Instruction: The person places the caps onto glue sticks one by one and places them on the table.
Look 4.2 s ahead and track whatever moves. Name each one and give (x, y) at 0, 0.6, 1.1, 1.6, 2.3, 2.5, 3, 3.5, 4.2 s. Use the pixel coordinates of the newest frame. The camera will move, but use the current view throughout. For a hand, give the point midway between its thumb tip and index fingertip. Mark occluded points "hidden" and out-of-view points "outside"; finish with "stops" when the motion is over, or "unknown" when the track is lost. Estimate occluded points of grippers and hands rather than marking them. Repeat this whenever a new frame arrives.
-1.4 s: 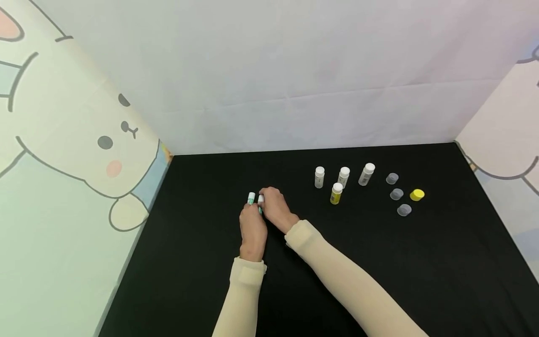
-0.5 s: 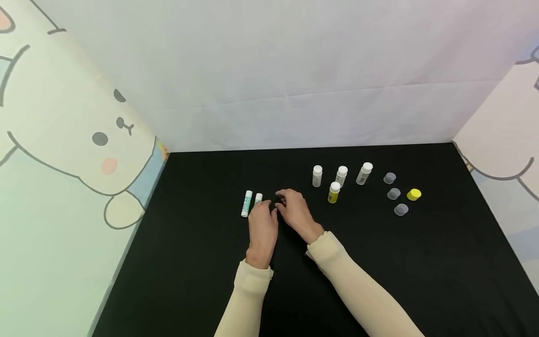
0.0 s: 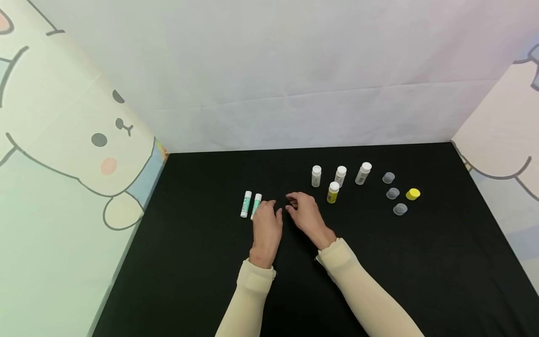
left hand: (278, 206) (287, 206) (294, 205) (300, 206) (309, 204) (311, 203) (315, 204) (318, 203) (326, 198)
right hand: (287, 203) (302, 205) (318, 206) (331, 208) (356, 205) (364, 204) (377, 202) (393, 197) (419, 191)

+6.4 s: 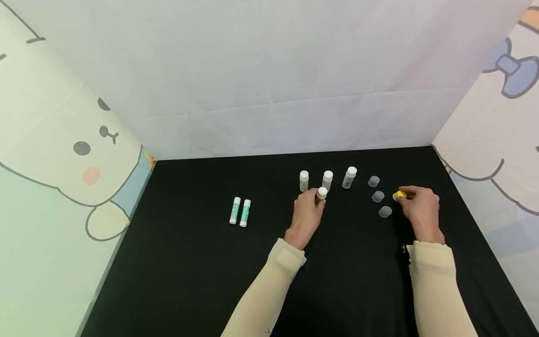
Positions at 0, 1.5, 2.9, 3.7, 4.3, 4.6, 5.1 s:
yellow glue stick: (321, 196) (312, 201) (305, 205) (297, 207) (290, 209) (287, 209) (282, 212)
yellow cap: (398, 196) (390, 191) (363, 194) (340, 195) (323, 197) (316, 197) (303, 200)
left hand: (326, 199) (318, 205) (310, 208) (302, 211) (295, 213) (291, 213) (288, 215)
right hand: (407, 194) (399, 189) (369, 192) (347, 193) (328, 195) (321, 195) (308, 198)

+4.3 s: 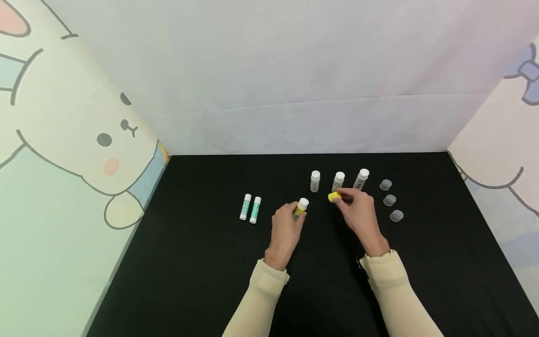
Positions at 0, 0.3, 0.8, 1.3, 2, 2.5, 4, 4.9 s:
yellow glue stick: (300, 208) (297, 207) (292, 210) (291, 212) (291, 214) (291, 215) (290, 218) (291, 220)
yellow cap: (334, 197) (327, 197) (314, 199) (303, 201) (299, 205) (298, 206) (295, 210) (296, 213)
left hand: (305, 212) (301, 212) (298, 214) (296, 215) (295, 217) (295, 217) (296, 219) (296, 222)
right hand: (338, 195) (331, 196) (318, 198) (306, 201) (300, 205) (299, 205) (296, 210) (296, 214)

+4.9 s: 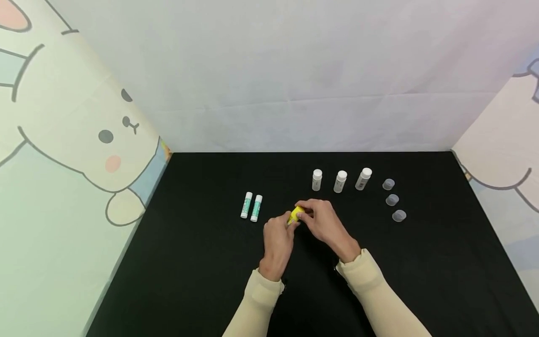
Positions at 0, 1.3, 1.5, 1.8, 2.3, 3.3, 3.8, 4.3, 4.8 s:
yellow glue stick: (292, 219) (280, 213) (277, 212) (273, 211) (272, 212) (270, 208) stops
yellow cap: (297, 213) (284, 206) (281, 205) (277, 203) (274, 202) (271, 199) stops
left hand: (297, 222) (285, 215) (283, 216) (278, 216) (270, 214) (269, 210) (268, 213) (270, 209) (281, 202)
right hand: (297, 213) (284, 205) (280, 205) (275, 202) (273, 200) (269, 199) (268, 200) (272, 197) (292, 198)

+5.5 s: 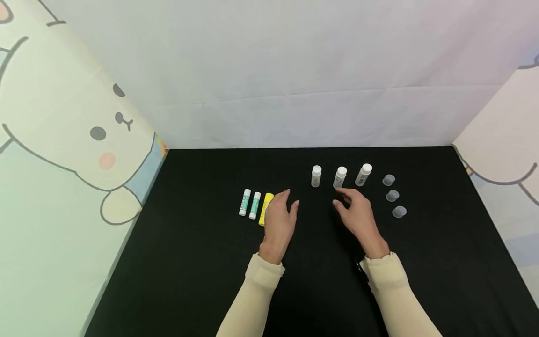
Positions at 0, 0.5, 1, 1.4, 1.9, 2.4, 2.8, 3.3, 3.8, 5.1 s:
white glue stick: (316, 176) (316, 176) (316, 176) (316, 176) (316, 176) (316, 176) (317, 176) (317, 175) (316, 177) (300, 189)
clear plastic cap: (399, 212) (399, 212) (399, 212) (399, 212) (399, 212) (399, 213) (398, 215) (399, 215) (396, 211) (357, 197)
left hand: (294, 197) (301, 189) (308, 184) (314, 182) (317, 180) (319, 178) (320, 178) (320, 177) (318, 180) (303, 194)
right hand: (339, 196) (375, 198) (398, 201) (407, 205) (407, 210) (404, 213) (404, 215) (405, 215) (402, 209) (363, 195)

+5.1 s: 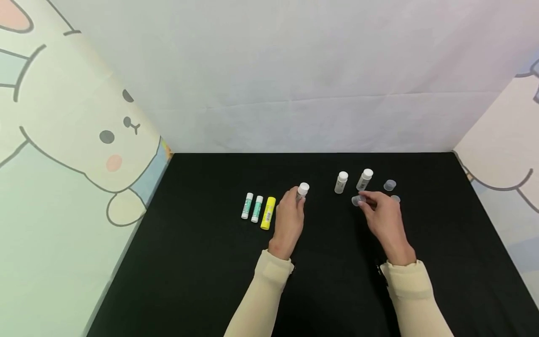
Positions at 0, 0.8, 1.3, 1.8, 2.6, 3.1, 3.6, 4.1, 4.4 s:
white glue stick: (302, 192) (288, 203) (284, 207) (278, 214) (276, 220) stops
clear plastic cap: (358, 200) (330, 197) (317, 197) (302, 201) (285, 208) (281, 213) (282, 215) stops
left hand: (304, 196) (292, 210) (287, 215) (280, 219) (278, 224) stops
right hand: (364, 198) (335, 197) (321, 197) (305, 200) (285, 210) (283, 213) (283, 214) (282, 217) (279, 217)

